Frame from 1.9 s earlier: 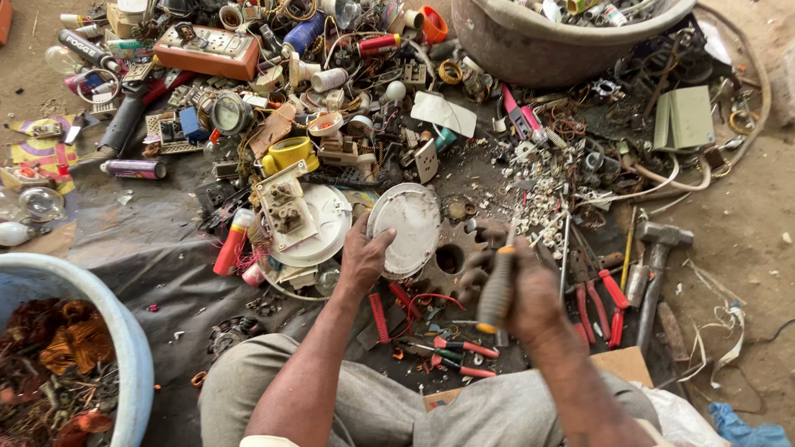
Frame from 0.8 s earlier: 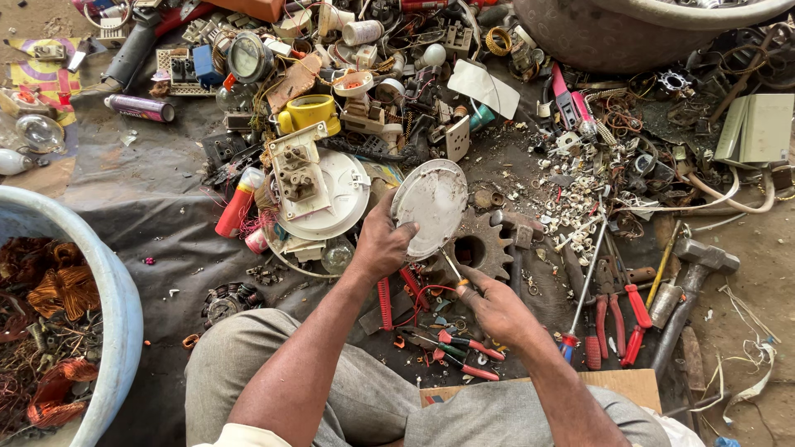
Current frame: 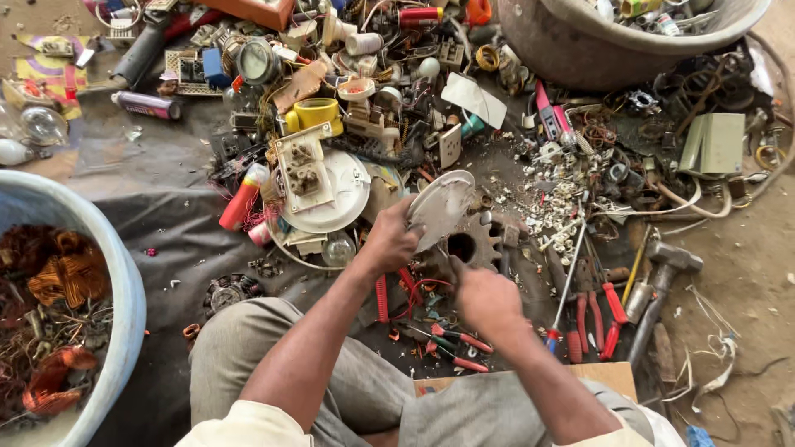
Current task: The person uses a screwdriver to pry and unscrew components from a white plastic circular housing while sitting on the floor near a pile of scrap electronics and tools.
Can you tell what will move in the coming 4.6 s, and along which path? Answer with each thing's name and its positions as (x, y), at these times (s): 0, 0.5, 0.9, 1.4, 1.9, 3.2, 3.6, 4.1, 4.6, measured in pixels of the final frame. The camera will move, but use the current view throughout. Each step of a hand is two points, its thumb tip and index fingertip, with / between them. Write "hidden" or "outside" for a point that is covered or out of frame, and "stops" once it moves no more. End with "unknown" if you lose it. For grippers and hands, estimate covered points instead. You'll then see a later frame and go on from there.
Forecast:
white circular plastic housing: (441, 211) (439, 211) (432, 208) (432, 207) (433, 207) (429, 211) (427, 212) (421, 212) (429, 213)
short gray and yellow screwdriver: (457, 269) (472, 292) (473, 288) (467, 283) (468, 283) (464, 270) (465, 269) (462, 269) (473, 287)
left hand: (424, 227)/(425, 199) (421, 227)/(423, 200) (419, 220)/(410, 194) (419, 220)/(412, 195) (419, 220)/(413, 197) (418, 224)/(412, 205) (422, 224)/(420, 216) (419, 224)/(416, 219) (424, 227)/(418, 224)
right hand: (468, 286)/(459, 266) (470, 281)/(463, 276) (475, 297)/(471, 277) (468, 291)/(466, 272) (470, 292)/(468, 273) (475, 296)/(464, 263) (464, 273)/(466, 271) (474, 290)/(460, 256) (469, 288)/(465, 282)

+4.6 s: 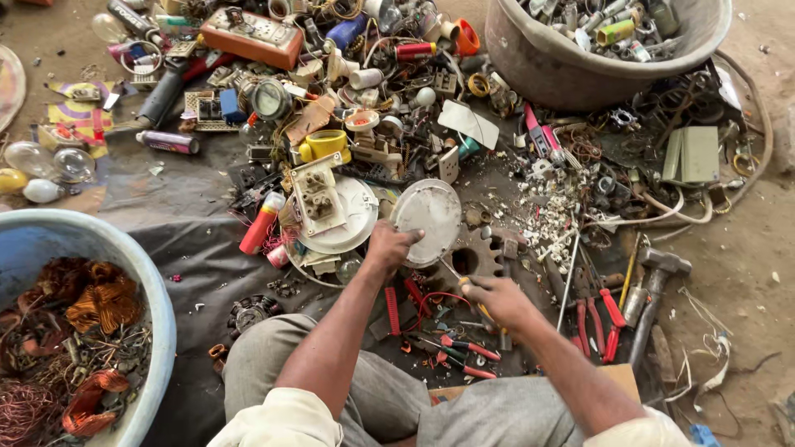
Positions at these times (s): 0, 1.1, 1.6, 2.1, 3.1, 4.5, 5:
short gray and yellow screwdriver: (471, 289) (446, 297) (448, 297) (452, 303) (461, 292) (437, 323) (437, 323)
left hand: (422, 236)/(416, 234) (426, 226)/(429, 222) (424, 226)/(426, 224) (425, 226)/(426, 237) (425, 225)/(426, 214) (420, 231)/(398, 208) (420, 230)/(402, 206)
right hand: (467, 290)/(463, 285) (450, 299)/(442, 288) (452, 298)/(444, 291) (459, 290)/(449, 299) (462, 307)/(460, 289) (532, 270)/(543, 262) (537, 353)/(556, 362)

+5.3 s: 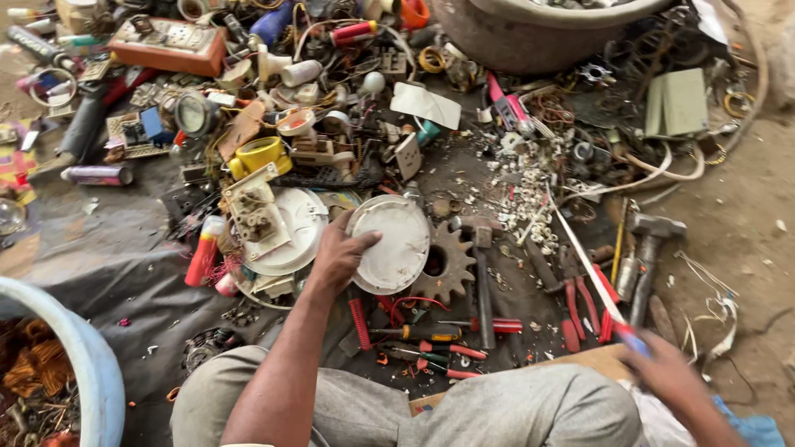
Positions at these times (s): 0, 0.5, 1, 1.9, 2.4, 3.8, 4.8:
white circular plastic housing: (389, 245) (387, 240) (395, 240) (399, 229) (401, 229) (409, 228) (418, 230)
long screwdriver with blue and red handle: (604, 292) (512, 365) (506, 365) (489, 363) (492, 363) (497, 368) (499, 352)
left hand: (379, 234)/(362, 211) (379, 231)/(365, 203) (392, 235)/(386, 207) (390, 228)/(382, 203) (392, 227)/(383, 201) (395, 231)/(393, 210) (407, 238)/(407, 213)
right hand: (622, 351)/(624, 345) (571, 429)/(574, 394) (560, 433)/(551, 392) (542, 433)/(537, 395) (547, 434)/(544, 393) (573, 404)/(551, 385) (571, 410)/(580, 381)

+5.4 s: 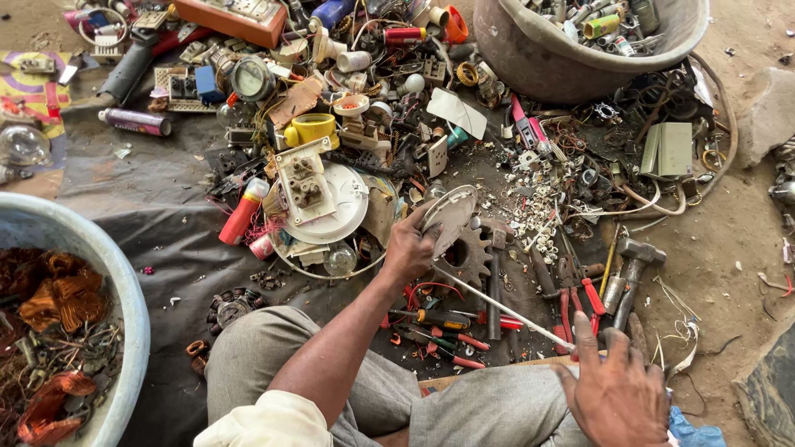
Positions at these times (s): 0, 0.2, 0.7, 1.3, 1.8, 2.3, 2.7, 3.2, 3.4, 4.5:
white circular plastic housing: (448, 221) (449, 220) (450, 219) (451, 218) (452, 220) (451, 221) (452, 222) (448, 222) (435, 218) (429, 209)
long screwdriver with blue and red handle: (532, 325) (538, 325) (529, 340) (529, 343) (527, 343) (524, 348) (522, 348) (518, 352) (516, 361) (505, 346)
left hand: (440, 225)/(436, 199) (441, 228)/(441, 206) (441, 226)/(440, 201) (442, 226)/(440, 200) (444, 227)/(441, 203) (443, 229)/(441, 205) (445, 226)/(443, 201) (441, 224)/(438, 200) (422, 224)/(419, 190) (415, 231)/(407, 199)
right hand: (566, 368)/(581, 316) (563, 354)/(566, 334) (537, 349)/(544, 338) (512, 334)/(524, 325) (501, 330)/(515, 318) (486, 328)/(504, 314) (480, 329)/(498, 311) (491, 333)/(505, 321) (506, 361)/(516, 362) (503, 352)/(500, 337)

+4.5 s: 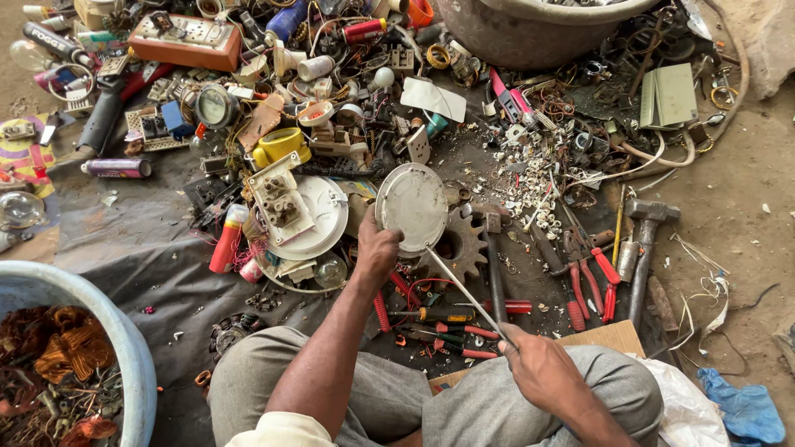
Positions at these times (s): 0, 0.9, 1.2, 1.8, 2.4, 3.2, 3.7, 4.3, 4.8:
white circular plastic housing: (412, 209) (429, 209) (432, 214) (426, 209) (428, 214) (408, 209) (411, 207) (425, 212) (419, 210)
long screwdriver with blue and red handle: (507, 339) (502, 338) (505, 348) (500, 335) (496, 363) (510, 347) (510, 339) (521, 340) (512, 330)
left hand: (400, 234)/(389, 202) (417, 229)/(415, 212) (420, 234)/(424, 231) (416, 233)/(420, 234) (415, 232)/(411, 226) (402, 228)/(400, 220) (403, 228)/(402, 220) (413, 233)/(413, 225) (409, 231)/(411, 231)
right hand: (503, 346)/(501, 330) (496, 341)/(493, 329) (496, 335)/(479, 335) (496, 340)/(496, 320) (514, 409)/(493, 381) (547, 397)/(548, 367) (545, 390)/(550, 362) (558, 367)/(546, 382) (548, 383)/(546, 342)

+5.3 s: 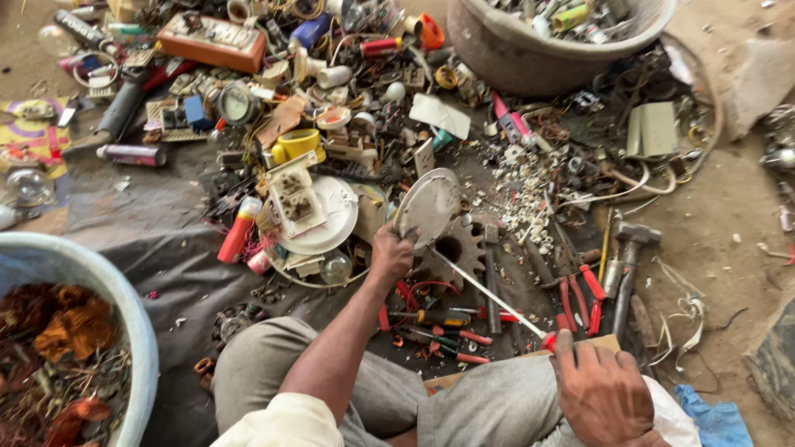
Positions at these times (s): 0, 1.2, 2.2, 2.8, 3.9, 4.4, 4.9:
white circular plastic housing: (427, 210) (432, 210) (434, 210) (436, 212) (428, 198) (430, 211) (413, 222)
long screwdriver with blue and red handle: (519, 318) (529, 316) (520, 322) (524, 322) (517, 335) (534, 340) (532, 340)
left hand: (420, 229)/(420, 228) (422, 233)/(423, 228) (424, 235)/(426, 230) (425, 234)/(428, 230) (418, 225)/(419, 226) (402, 215)/(414, 203) (393, 242)/(384, 215)
right hand: (554, 360)/(566, 331) (562, 354)/(576, 331) (517, 315)/(521, 313) (496, 314)/(515, 301) (488, 319)/(496, 325) (530, 349)/(543, 351) (537, 358)/(534, 357)

